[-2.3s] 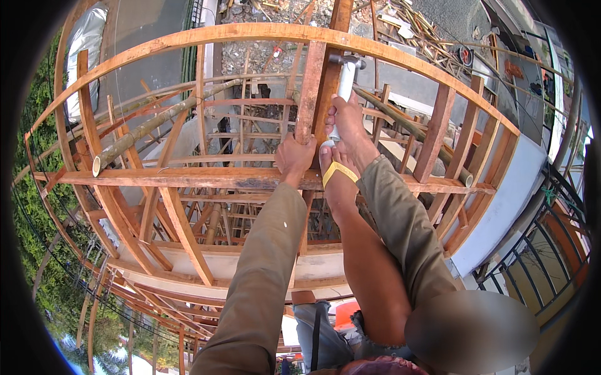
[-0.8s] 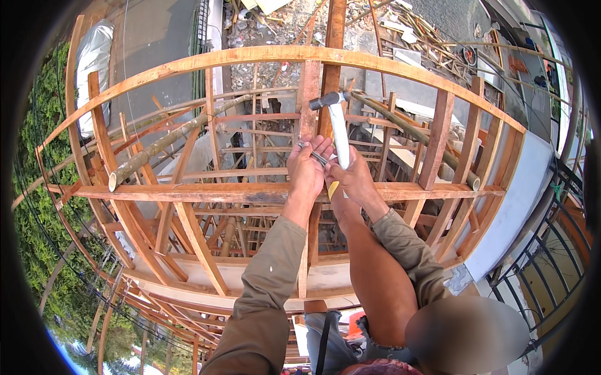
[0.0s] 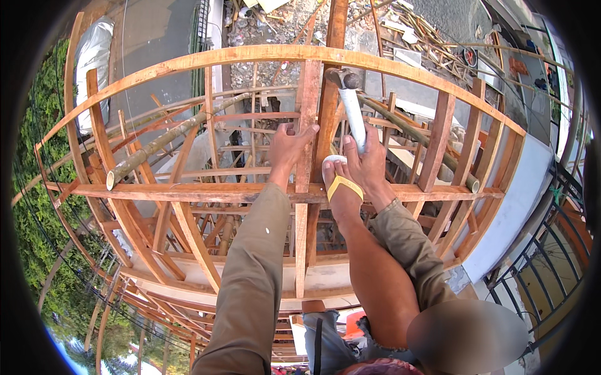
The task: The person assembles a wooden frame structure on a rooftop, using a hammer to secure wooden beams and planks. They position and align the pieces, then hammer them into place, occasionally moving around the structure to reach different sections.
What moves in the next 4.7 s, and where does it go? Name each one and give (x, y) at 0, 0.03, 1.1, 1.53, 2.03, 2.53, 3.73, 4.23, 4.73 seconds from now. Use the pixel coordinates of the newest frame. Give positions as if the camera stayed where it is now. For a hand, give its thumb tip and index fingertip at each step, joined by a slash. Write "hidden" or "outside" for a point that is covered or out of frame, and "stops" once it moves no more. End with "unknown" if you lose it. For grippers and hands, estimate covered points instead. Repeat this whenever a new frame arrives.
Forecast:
hammer with white handle: (352, 108) (353, 109) (334, 118) (323, 115) (348, 97) (369, 69) outside outside outside
handful of metal nails: hidden hidden (281, 142) (306, 147) (307, 136) (299, 44) (305, 28) stops
left hand: (308, 129)/(289, 128) (314, 129)/(291, 128) (288, 134)/(291, 132) (292, 128)/(302, 123) (317, 131)/(312, 122) (311, 43)/(308, 49) (313, 30)/(311, 37) stops
right hand: (346, 138)/(357, 128) (346, 135)/(359, 125) (324, 159)/(331, 149) (318, 158)/(324, 142) (343, 139)/(351, 134) (358, 102)/(365, 102) outside outside (350, 5)/outside

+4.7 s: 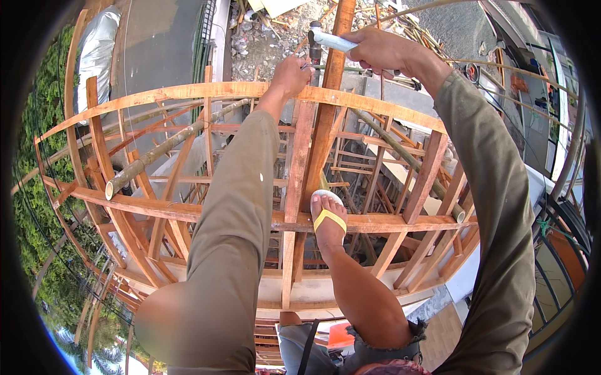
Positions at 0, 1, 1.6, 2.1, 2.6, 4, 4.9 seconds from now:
hammer with white handle: (336, 42) (346, 16) (356, 8) (365, 2) (337, 62) hidden (338, 75)
left hand: (313, 68)/(307, 74) (255, 99)/(248, 85) stops
right hand: (348, 52)/(344, 41) (356, 32)/(354, 17) outside (357, 18)/(358, 13) (350, 71)/(343, 64) outside (349, 55)/(348, 43)

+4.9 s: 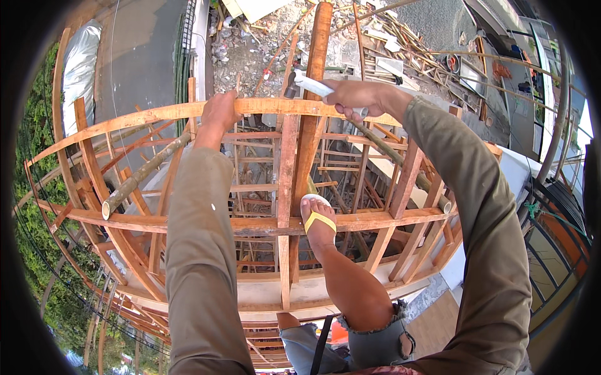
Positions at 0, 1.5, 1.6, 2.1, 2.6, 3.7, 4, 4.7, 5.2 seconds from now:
hammer with white handle: (317, 88) (381, 332) (382, 330) (368, 345) (364, 346) (351, 350) (362, 339) (360, 346) (356, 348)
left hand: (238, 116)/(233, 98) (261, 349)/(267, 349) (245, 348)/(248, 345) (235, 364)/(233, 360) (246, 366)/(247, 363) (235, 350)/(235, 346) (242, 368)/(240, 363) (259, 366)/(258, 363) (253, 356)/(254, 355)
right hand: (327, 69)/(325, 56) (377, 338)/(384, 335) (378, 339)/(388, 335) (367, 351)/(375, 347) (362, 352)/(370, 346) (352, 356)/(358, 349) (355, 347)/(364, 339) (360, 351)/(368, 345) (354, 355)/(363, 348)

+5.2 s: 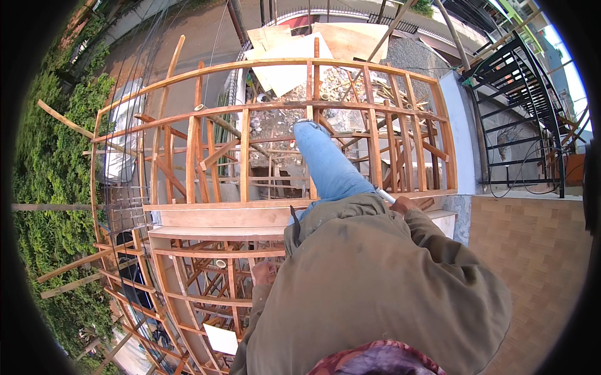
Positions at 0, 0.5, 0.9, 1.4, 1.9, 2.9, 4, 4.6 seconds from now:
hammer with white handle: (386, 196) (379, 216) (383, 241) (384, 230) (379, 271) (394, 189) (407, 196) (393, 250)
left hand: (269, 262)/(270, 262) (256, 246)/(257, 245) (252, 234)/(254, 234) (252, 247)/(252, 247) (263, 188)/(263, 188) (266, 257)/(267, 259) (288, 239)/(288, 244) (261, 212)/(261, 216)
right hand: (389, 208)/(396, 205) (379, 229)/(385, 229) (383, 251)/(385, 254) (380, 242)/(386, 244) (374, 280)/(378, 281) (395, 201)/(402, 200) (404, 207)/(410, 209) (387, 252)/(390, 256)

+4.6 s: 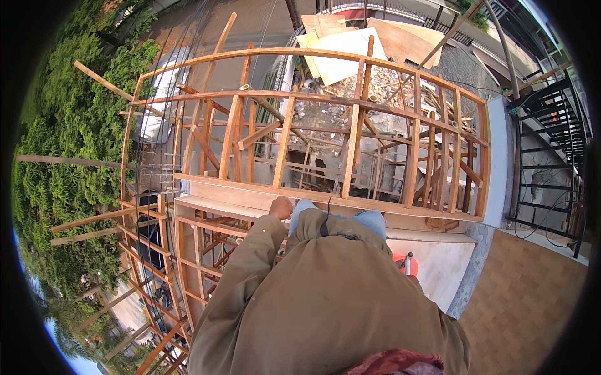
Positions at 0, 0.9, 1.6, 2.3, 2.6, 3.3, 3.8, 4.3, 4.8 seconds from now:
hammer with white handle: (408, 265) (387, 219) (341, 180) (340, 184) (338, 186) (405, 233) (409, 234) (341, 278) (338, 250)
handful of metal nails: hidden hidden (305, 172) (332, 201) (329, 197) hidden hidden hidden hidden
left hand: (291, 205)/(291, 208) (273, 191)/(275, 193) (314, 169)/(318, 175) (331, 186)/(336, 190) (326, 186)/(331, 187) (256, 247)/(260, 248) (253, 205)/(257, 202) (225, 184)/(227, 186) (197, 186)/(200, 188)
right hand: (402, 267)/(404, 271) (383, 231)/(390, 235) (330, 195)/(335, 192) (337, 206)/(340, 203) (335, 207)/(341, 205) (404, 246)/(409, 245) (401, 244)/(403, 248) (328, 287)/(330, 291) (330, 263)/(338, 266)

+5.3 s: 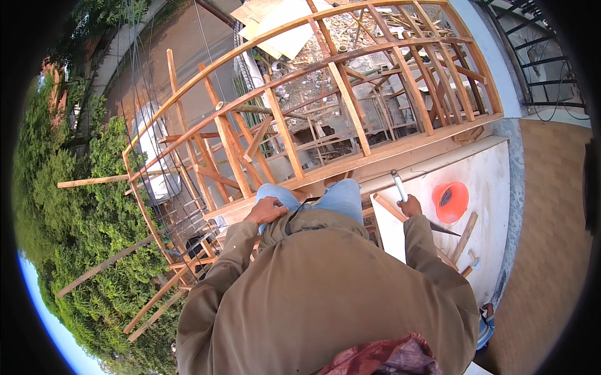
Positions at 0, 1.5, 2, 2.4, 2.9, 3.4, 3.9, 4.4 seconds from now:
hammer with white handle: (401, 188) (370, 177) (348, 151) (371, 130) (347, 95) (347, 83) stops
left hand: (279, 208)/(276, 209) (280, 169)/(275, 165) (321, 128)/(324, 130) (344, 72)/(343, 72) (343, 66)/(343, 67) stops
right hand: (398, 203)/(403, 203) (361, 190)/(364, 191) (337, 158)/(338, 162) (361, 129)/(362, 131) (339, 94)/(339, 97) (340, 82)/(341, 85) (339, 80)/(343, 86) (341, 81)/(348, 88)

